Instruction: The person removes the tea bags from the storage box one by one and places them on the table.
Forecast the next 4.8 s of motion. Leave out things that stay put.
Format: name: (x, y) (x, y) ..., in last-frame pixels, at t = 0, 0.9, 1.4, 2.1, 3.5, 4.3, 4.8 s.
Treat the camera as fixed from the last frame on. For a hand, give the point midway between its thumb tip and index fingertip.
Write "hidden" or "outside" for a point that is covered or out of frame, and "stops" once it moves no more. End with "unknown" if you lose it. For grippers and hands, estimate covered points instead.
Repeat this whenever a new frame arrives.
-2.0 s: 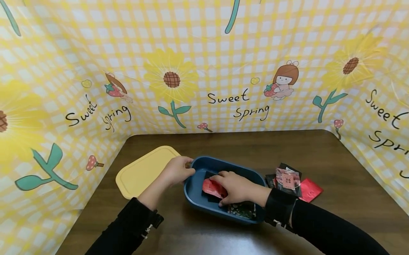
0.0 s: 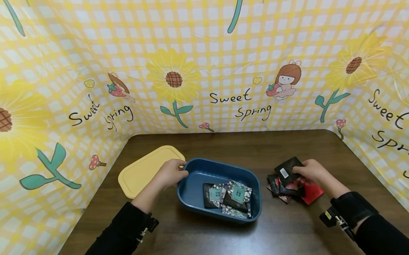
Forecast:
floral tea bag with green label: (237, 196) (237, 196) (241, 196) (237, 198) (291, 177) (291, 179) (298, 179)
right hand: (288, 173) (280, 166) (230, 194) (228, 197) (283, 176) (281, 179) (231, 181)

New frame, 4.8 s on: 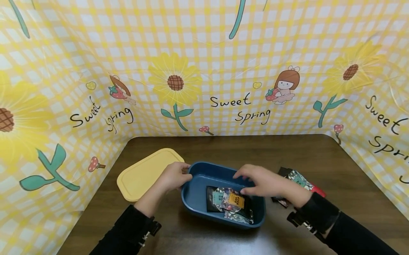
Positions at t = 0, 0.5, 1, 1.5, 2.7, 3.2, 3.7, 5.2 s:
floral tea bag with orange label: (236, 201) (236, 203) (234, 203) (241, 183) (290, 181) (290, 181) (294, 180) (294, 180)
floral tea bag with green label: hidden hidden hidden (241, 209) (241, 209) (241, 209) (241, 209) (242, 199)
right hand: (231, 183) (221, 202) (222, 201) (232, 182) (281, 182) (279, 181) (236, 180) (226, 196)

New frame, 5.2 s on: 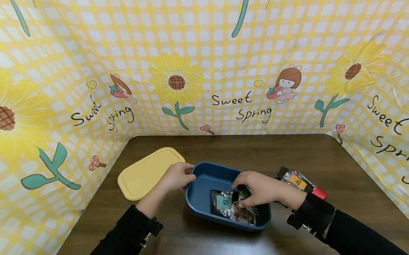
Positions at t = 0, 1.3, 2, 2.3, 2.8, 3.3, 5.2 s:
floral tea bag with green label: (243, 198) (299, 186) (310, 189) stops
floral tea bag with pink label: (243, 213) (243, 213) (243, 213) (243, 213) (241, 208) (238, 202) (296, 186)
right hand: (228, 195) (279, 182) (241, 185) (237, 203) (234, 204) (234, 200) (279, 171)

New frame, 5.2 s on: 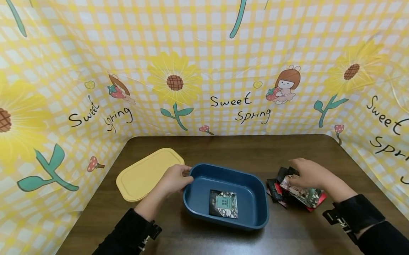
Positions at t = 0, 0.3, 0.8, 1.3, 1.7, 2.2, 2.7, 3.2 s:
black floral tea bag with teal label: (223, 203) (223, 203) (228, 205) (229, 206) (230, 205) (250, 178) (286, 168) (292, 177)
right hand: (279, 172) (242, 182) (217, 202) (219, 205) (220, 204) (239, 177) (274, 166) (284, 176)

